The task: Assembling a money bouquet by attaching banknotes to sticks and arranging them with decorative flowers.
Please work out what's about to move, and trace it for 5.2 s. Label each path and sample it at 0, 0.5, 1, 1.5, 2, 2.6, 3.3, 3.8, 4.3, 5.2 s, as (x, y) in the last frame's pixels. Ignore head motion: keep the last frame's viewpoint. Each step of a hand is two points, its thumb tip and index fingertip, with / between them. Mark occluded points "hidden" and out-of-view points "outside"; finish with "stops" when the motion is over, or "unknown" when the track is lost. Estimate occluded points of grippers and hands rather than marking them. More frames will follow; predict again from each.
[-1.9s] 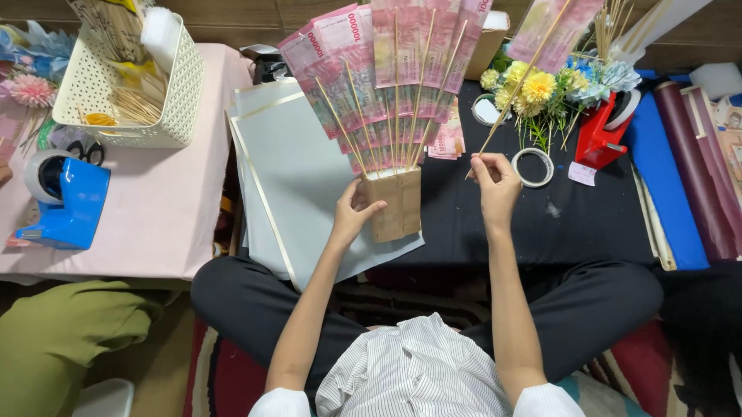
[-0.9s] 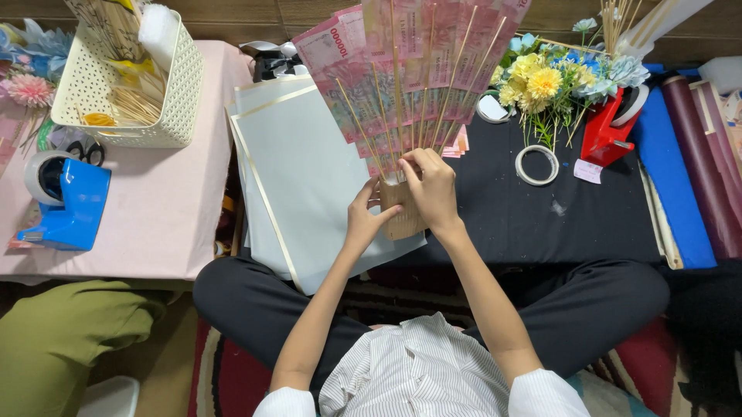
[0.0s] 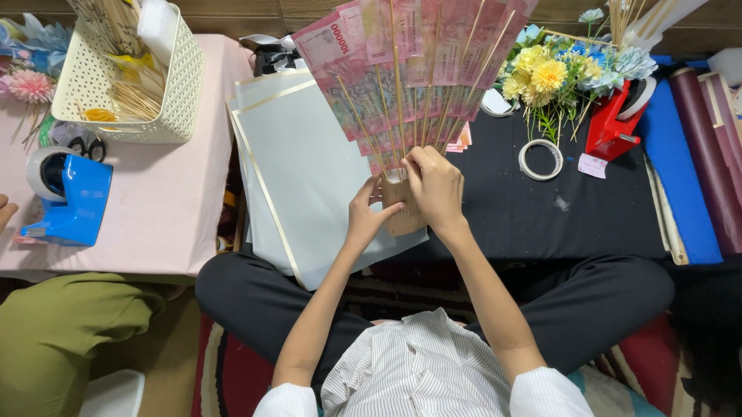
right hand: (406, 162)/(409, 168) (406, 166)/(409, 173) (405, 167)/(408, 172) (406, 169)/(409, 172) (399, 165)/(405, 162) (398, 155)/(403, 159) (408, 126)/(411, 129) (413, 45)/(415, 46) (411, 13)/outside (421, 9)/(422, 13)

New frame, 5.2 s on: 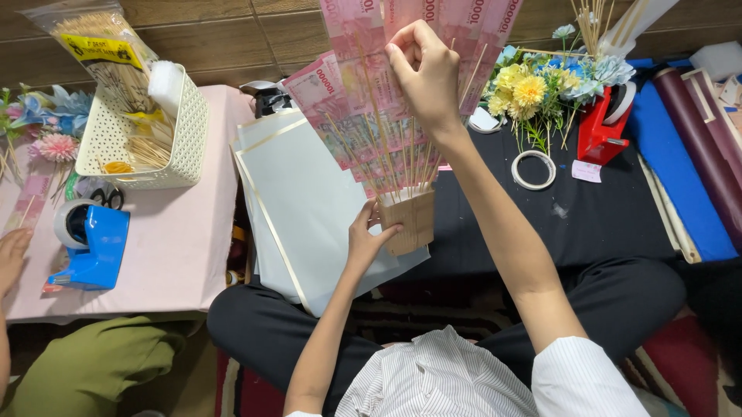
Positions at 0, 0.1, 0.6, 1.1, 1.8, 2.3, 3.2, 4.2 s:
right hand: (392, 47)/(393, 51) (396, 56)/(395, 57) (397, 195)/(396, 190) (396, 193)/(400, 196) (393, 191)/(397, 196) stops

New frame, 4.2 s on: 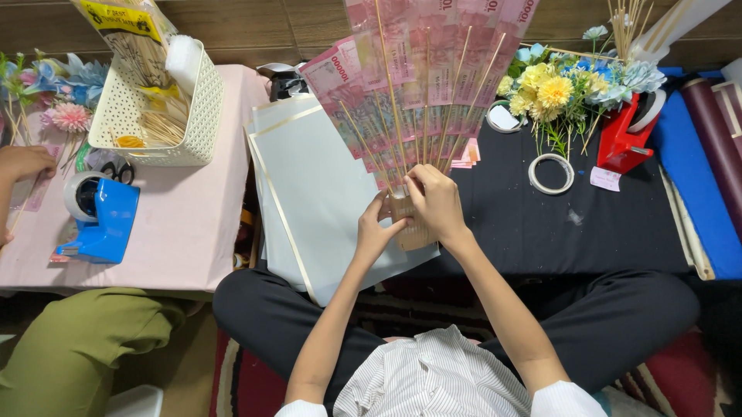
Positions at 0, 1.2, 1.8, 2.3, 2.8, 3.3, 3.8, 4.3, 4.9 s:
pink banknote on a stick: (390, 75) (389, 82) (389, 88) (391, 88) (390, 89) (391, 95) stops

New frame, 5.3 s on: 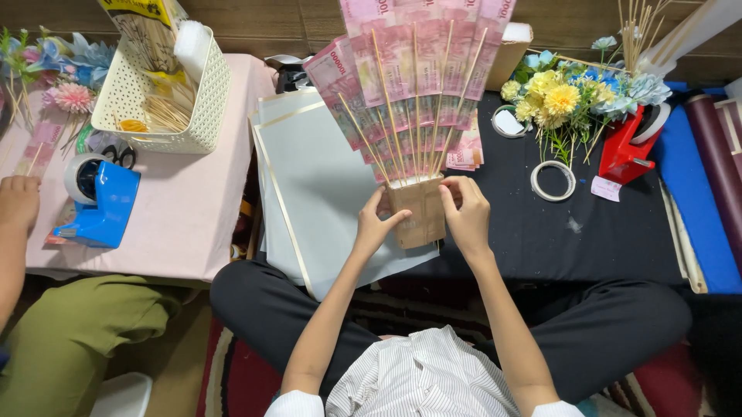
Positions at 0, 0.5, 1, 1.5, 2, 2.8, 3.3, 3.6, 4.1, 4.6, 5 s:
banknote bouquet with brown block base: (412, 130) (420, 131) (406, 122) (367, 117) (370, 117) (377, 120) (383, 123) (388, 125) (391, 119) stops
pink banknote on a stick: (388, 101) (393, 104) (398, 84) (353, 75) hidden hidden hidden hidden hidden hidden hidden
pink banknote on a stick: hidden hidden hidden (430, 153) (428, 148) (501, 93) (493, 86) (454, 83) (367, 72) stops
left hand: (414, 212)/(386, 185) (415, 218)/(392, 189) (404, 219)/(384, 192) (381, 209)/(355, 184) (382, 208)/(357, 184) (387, 211)/(363, 186) (389, 210)/(365, 183) (392, 215)/(368, 186) stops
right hand: (440, 188)/(441, 184) (435, 219)/(449, 193) (445, 205)/(444, 190) (430, 205)/(438, 206) (435, 204)/(438, 209) (476, 185)/(470, 186) (478, 184)/(476, 182) (435, 168)/(433, 165) (380, 151)/(379, 148) stops

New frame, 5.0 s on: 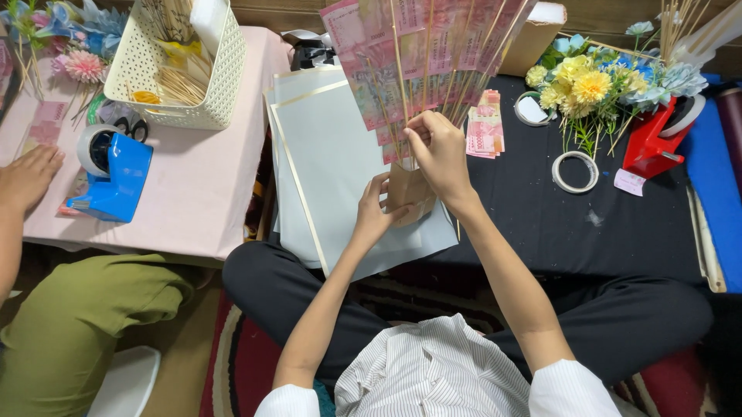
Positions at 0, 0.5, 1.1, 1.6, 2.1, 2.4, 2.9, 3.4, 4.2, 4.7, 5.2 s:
pink banknote on a stick: (398, 52) (396, 55) (398, 57) (394, 61) (395, 66) (394, 66) (393, 69) (399, 66) (400, 68) (393, 73) (390, 72)
right hand: (407, 132)/(407, 131) (405, 134)/(405, 133) (406, 138)/(406, 138) (406, 145)/(407, 145) (408, 151)/(408, 153) (409, 154)/(409, 156) (409, 158)/(409, 158) (409, 148)/(414, 152) (410, 142)/(416, 155) stops

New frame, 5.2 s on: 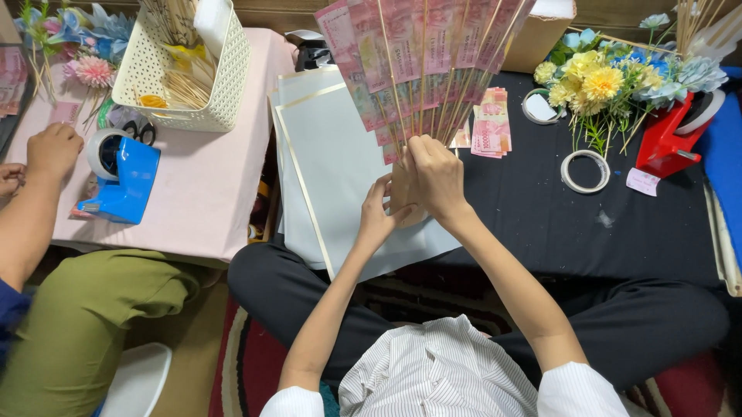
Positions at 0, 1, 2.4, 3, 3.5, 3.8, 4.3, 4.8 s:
banknote bouquet with brown block base: (414, 107) (414, 105) (390, 105) (404, 102) (416, 98) stops
pink banknote on a stick: (460, 140) (460, 140) (461, 139) (568, 63) (365, 47) (337, 46) (341, 48) (350, 54)
left hand: (419, 206)/(395, 173) (419, 207)/(395, 174) (401, 198)/(380, 171) (409, 199)/(384, 169) (415, 207)/(393, 172) stops
right hand: (408, 146)/(415, 158) (407, 143)/(413, 156) (473, 199)/(473, 206) (515, 159)/(512, 159) (404, 142)/(400, 140) (393, 142)/(390, 141) stops

